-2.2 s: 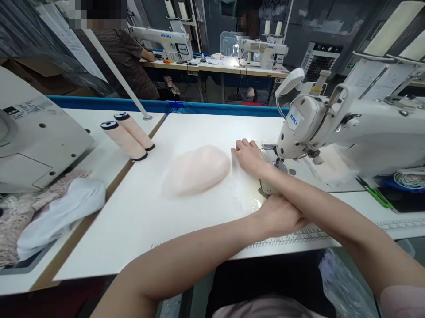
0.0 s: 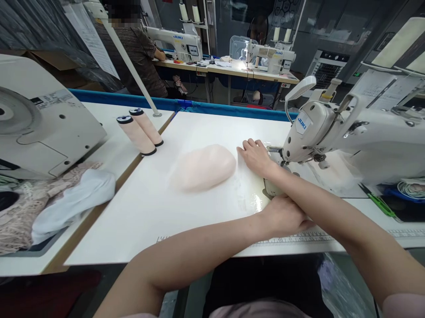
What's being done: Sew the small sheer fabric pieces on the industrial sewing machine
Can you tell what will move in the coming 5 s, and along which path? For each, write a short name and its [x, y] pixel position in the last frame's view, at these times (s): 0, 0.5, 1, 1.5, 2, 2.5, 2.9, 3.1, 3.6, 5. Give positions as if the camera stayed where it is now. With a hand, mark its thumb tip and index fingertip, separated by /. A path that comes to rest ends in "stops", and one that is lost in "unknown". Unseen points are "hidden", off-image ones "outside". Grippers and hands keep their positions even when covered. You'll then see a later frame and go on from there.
left hand: [320, 223]/[319, 205] [320, 224]/[318, 204] [320, 225]/[314, 209] [318, 225]/[314, 210] [315, 224]/[310, 214] [314, 224]/[307, 214] [317, 224]/[314, 213] [315, 223]/[310, 213] [315, 223]/[308, 213] [329, 255]/[331, 247]
right hand: [248, 153]/[241, 152] [253, 160]/[245, 158] [250, 152]/[240, 151] [256, 154]/[243, 149] [253, 155]/[242, 158] [256, 160]/[252, 163] [257, 161]/[241, 154] [268, 165]/[250, 151] [269, 165]/[249, 158] unknown

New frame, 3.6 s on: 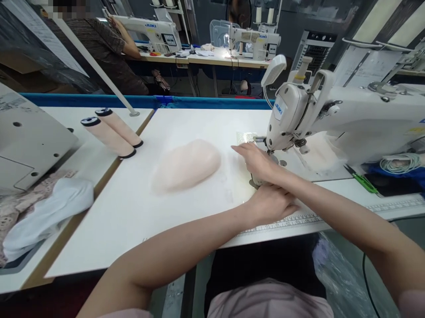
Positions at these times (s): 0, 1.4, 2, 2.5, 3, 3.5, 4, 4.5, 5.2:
left hand: [299, 208]/[294, 199] [311, 236]/[314, 229] [301, 204]/[299, 183] [300, 205]/[298, 190] [302, 206]/[299, 188] [297, 201]/[295, 183] [295, 206]/[290, 184] [290, 203]/[288, 185] [297, 202]/[305, 184]

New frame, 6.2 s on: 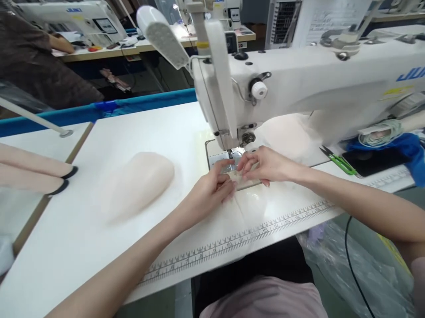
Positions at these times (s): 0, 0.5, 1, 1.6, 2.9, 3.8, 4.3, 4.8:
small sheer fabric piece: [240, 183] [232, 190] [233, 188] [233, 187] [231, 191] [235, 197] [235, 183] [235, 181]
left hand: [236, 181]/[236, 164] [234, 182]/[229, 176] [227, 181]/[230, 180] [228, 181]/[230, 181] [228, 182]/[228, 183] [235, 190]/[233, 198] [234, 187]/[237, 183] [239, 192]/[238, 183]
right hand: [243, 180]/[239, 173] [234, 179]/[236, 181] [238, 180]/[233, 176] [239, 179]/[234, 176] [239, 181]/[231, 180] [237, 185]/[237, 188] [238, 172]/[234, 175] [240, 174]/[222, 165]

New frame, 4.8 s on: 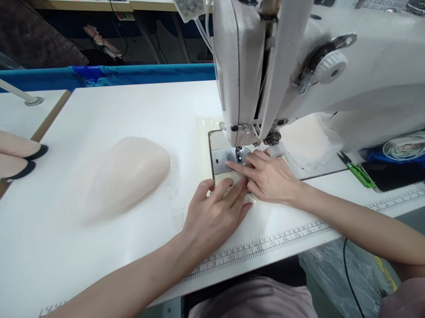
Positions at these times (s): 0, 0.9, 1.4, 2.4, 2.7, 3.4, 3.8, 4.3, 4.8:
small sheer fabric piece: [244, 184] [245, 180] [245, 178] [246, 175] [246, 174] [246, 176] [246, 176] [247, 181] [246, 181]
left hand: [249, 198]/[248, 187] [245, 190]/[248, 175] [245, 187]/[247, 170] [246, 183]/[247, 167] [245, 181]/[245, 166] [225, 201]/[235, 205] [240, 179]/[244, 176] [248, 187]/[245, 195] [240, 205]/[250, 188]
right hand: [249, 176]/[229, 163] [258, 176]/[246, 167] [256, 171]/[246, 161] [257, 168]/[246, 158] [257, 167]/[245, 157] [263, 185]/[264, 190] [261, 174]/[252, 178] [260, 179]/[258, 185] [259, 185]/[259, 192]

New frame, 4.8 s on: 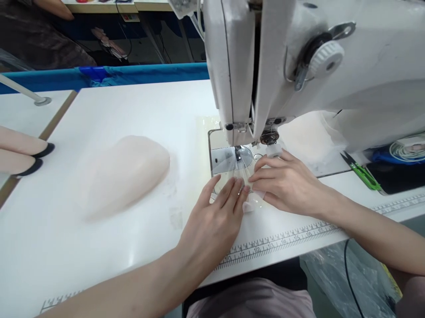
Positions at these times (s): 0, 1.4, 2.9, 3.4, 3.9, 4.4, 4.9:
small sheer fabric piece: [244, 181] [242, 177] [240, 170] [238, 168] [238, 164] [237, 163] [239, 171]
left hand: [238, 205]/[249, 188] [233, 192]/[243, 179] [233, 182]/[241, 170] [232, 177]/[239, 166] [231, 174]/[240, 163] [241, 182]/[233, 157] [233, 177]/[240, 167]
right hand: [257, 185]/[258, 192] [251, 177]/[248, 180] [249, 169]/[244, 170] [249, 167]/[244, 166] [249, 164]/[243, 164] [256, 164]/[244, 161] [256, 174]/[244, 177]

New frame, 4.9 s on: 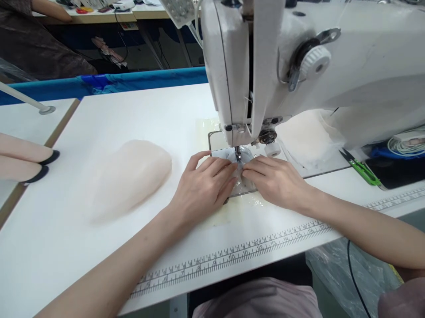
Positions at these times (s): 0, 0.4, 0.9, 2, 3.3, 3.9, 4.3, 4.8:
left hand: [234, 177]/[240, 167] [237, 181]/[243, 168] [236, 180]/[243, 167] [238, 188]/[243, 174] [238, 189]/[243, 175] [236, 185]/[243, 170] [235, 186]/[246, 175] [236, 184]/[243, 172]
right hand: [256, 173]/[244, 177] [249, 171]/[245, 168] [249, 171]/[246, 168] [254, 177]/[250, 183] [254, 182]/[250, 190] [255, 179]/[247, 185] [252, 176]/[244, 178] [251, 173]/[244, 174]

